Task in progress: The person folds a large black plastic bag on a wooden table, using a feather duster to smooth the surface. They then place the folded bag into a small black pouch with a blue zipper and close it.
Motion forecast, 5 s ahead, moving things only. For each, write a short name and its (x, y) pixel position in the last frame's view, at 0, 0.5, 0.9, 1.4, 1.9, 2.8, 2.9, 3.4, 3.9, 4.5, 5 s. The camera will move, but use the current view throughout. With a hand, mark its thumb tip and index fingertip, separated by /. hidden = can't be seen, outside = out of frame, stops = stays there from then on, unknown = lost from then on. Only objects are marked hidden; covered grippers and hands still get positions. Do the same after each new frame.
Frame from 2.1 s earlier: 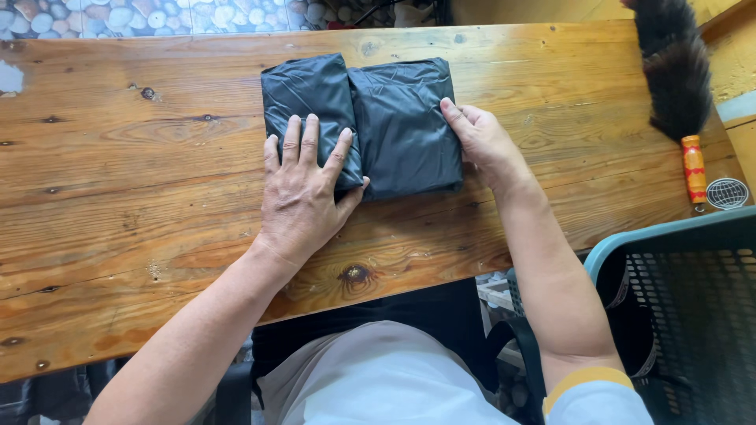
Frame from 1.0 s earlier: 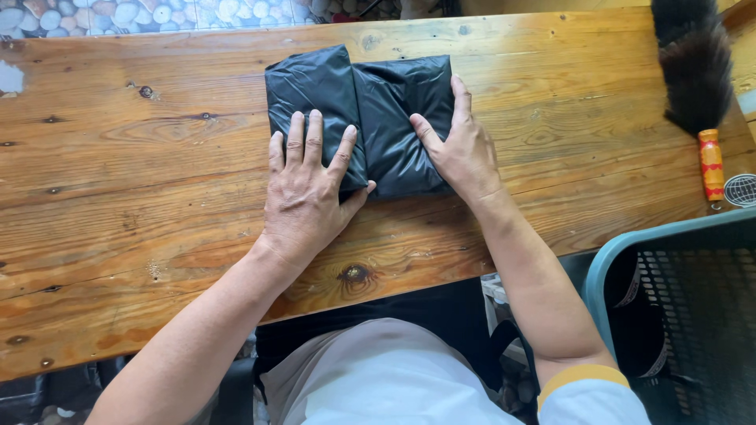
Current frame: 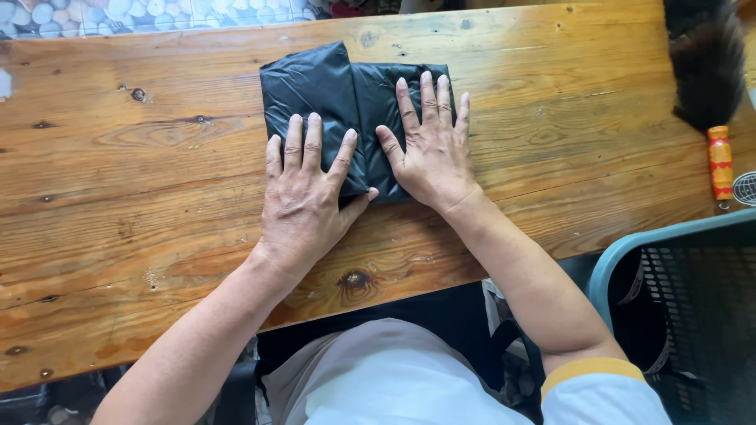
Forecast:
folded black plastic bag: (360, 126) (360, 130) (364, 128) (372, 120) (374, 120) (344, 108) (339, 111) (329, 123) (366, 114) (387, 132) (371, 160)
left hand: (378, 189)/(355, 132) (376, 191)/(356, 134) (380, 197)/(359, 135) (381, 169)/(366, 132) (380, 174)/(363, 130) (355, 186)/(355, 132) (329, 156)/(337, 111) (322, 129)/(267, 93) (343, 152)/(281, 69) (373, 173)/(326, 122) (383, 180)/(349, 144)
right hand: (380, 132)/(400, 81) (366, 127)/(370, 79) (367, 131)/(364, 88) (427, 103)/(458, 60) (474, 142)/(487, 117) (378, 189)/(379, 126) (376, 190)/(368, 129) (378, 187)/(389, 117) (376, 142)/(389, 105) (406, 141)/(417, 95) (372, 154)/(378, 74)

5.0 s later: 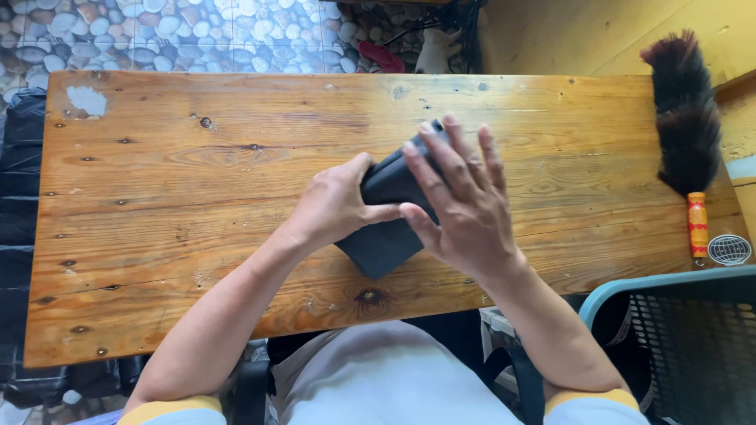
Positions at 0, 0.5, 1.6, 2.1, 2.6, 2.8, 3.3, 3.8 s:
folded black plastic bag: (399, 201) (405, 209) (421, 197) (439, 182) (442, 187) (442, 189) stops
left hand: (405, 216)/(379, 183) (430, 195)/(393, 172) (415, 148)/(394, 163) (425, 169)/(417, 128) (429, 163)/(424, 139) (427, 159)/(424, 141) (424, 158)/(420, 144) (430, 162)/(411, 128)
right hand: (403, 199)/(414, 140) (411, 146)/(430, 164) (413, 155)/(414, 154) (443, 141)/(444, 152) (434, 145)/(434, 147) (430, 144)/(436, 150) (425, 146)/(434, 154) (436, 137)/(442, 157)

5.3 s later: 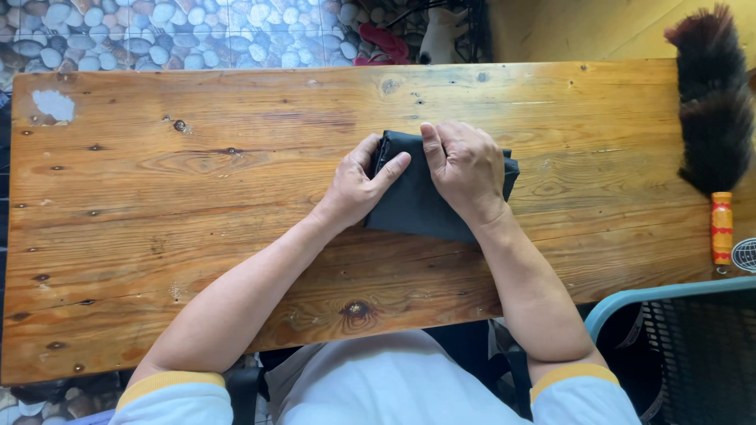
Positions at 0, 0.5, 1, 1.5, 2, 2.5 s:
folded black plastic bag: (433, 189) (429, 192) (390, 136) (390, 138) (384, 155) (389, 164)
left hand: (409, 154)/(398, 156) (413, 153)/(401, 155) (341, 96)/(339, 104) (345, 99)/(341, 111) (371, 115)/(363, 117) (380, 128)/(371, 126)
right hand: (420, 132)/(439, 157) (427, 134)/(434, 148) (458, 105)/(454, 105) (448, 110)/(462, 101) (382, 146)/(397, 101) (383, 148)/(397, 100)

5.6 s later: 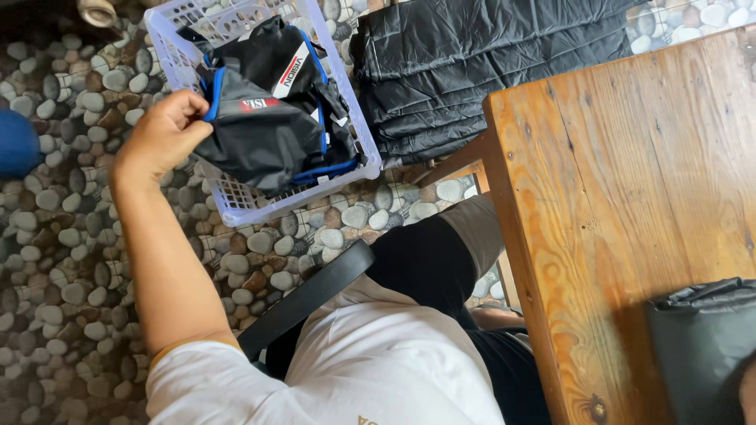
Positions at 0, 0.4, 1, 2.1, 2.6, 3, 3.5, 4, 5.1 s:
folded black plastic bag: hidden (709, 364) outside outside outside outside outside outside outside
black pouch with blue zipper: (257, 136) (329, 124) (673, 310) (698, 274) outside outside outside outside outside
left hand: (206, 126)/(208, 119) (278, 82)/(291, 82) outside outside outside outside outside outside outside

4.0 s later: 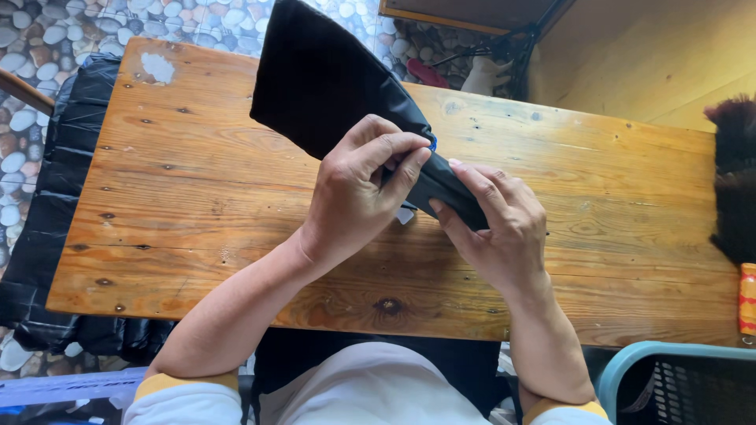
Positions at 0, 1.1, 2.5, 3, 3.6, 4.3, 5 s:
folded black plastic bag: (449, 194) (436, 179) hidden hidden hidden hidden hidden
black pouch with blue zipper: (334, 89) (464, 82) (447, 142) (445, 141) (443, 143) (448, 142) (442, 124)
left hand: (425, 150)/(432, 145) (421, 164)/(405, 120) (413, 180)/(398, 142) (409, 178)/(394, 147) (410, 177)/(395, 152) (410, 176)/(398, 147) (423, 165)/(410, 149)
right hand: (435, 199)/(452, 165) (488, 164)/(520, 139) (461, 184)/(475, 147) (458, 178)/(470, 158) (459, 178)/(467, 157) (461, 169)/(481, 132) (459, 174)/(489, 115)

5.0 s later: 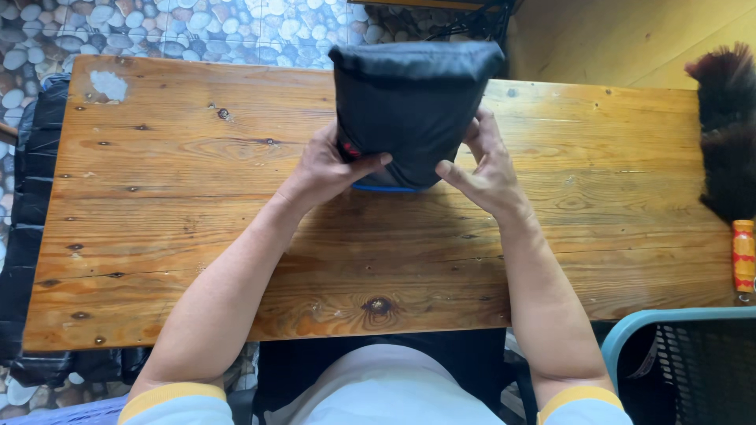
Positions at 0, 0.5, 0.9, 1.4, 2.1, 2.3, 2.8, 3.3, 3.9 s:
black pouch with blue zipper: (408, 116) (371, 83) (412, 106) (440, 214) (430, 223) stops
left hand: (394, 161)/(378, 145) (377, 132)/(370, 110) (414, 183)/(418, 193) (427, 215)/(413, 147) (421, 196)/(419, 181) (421, 197)/(416, 180) (422, 197)/(420, 166) (422, 197)/(416, 166) (419, 193)/(413, 179)
right hand: (430, 166)/(455, 101) (418, 150)/(441, 113) (467, 142)/(492, 128) (468, 200)/(457, 167) (438, 206)/(436, 179) (439, 199)/(431, 186) (442, 187)/(438, 179) (439, 177)/(443, 181) (437, 181)/(441, 187)

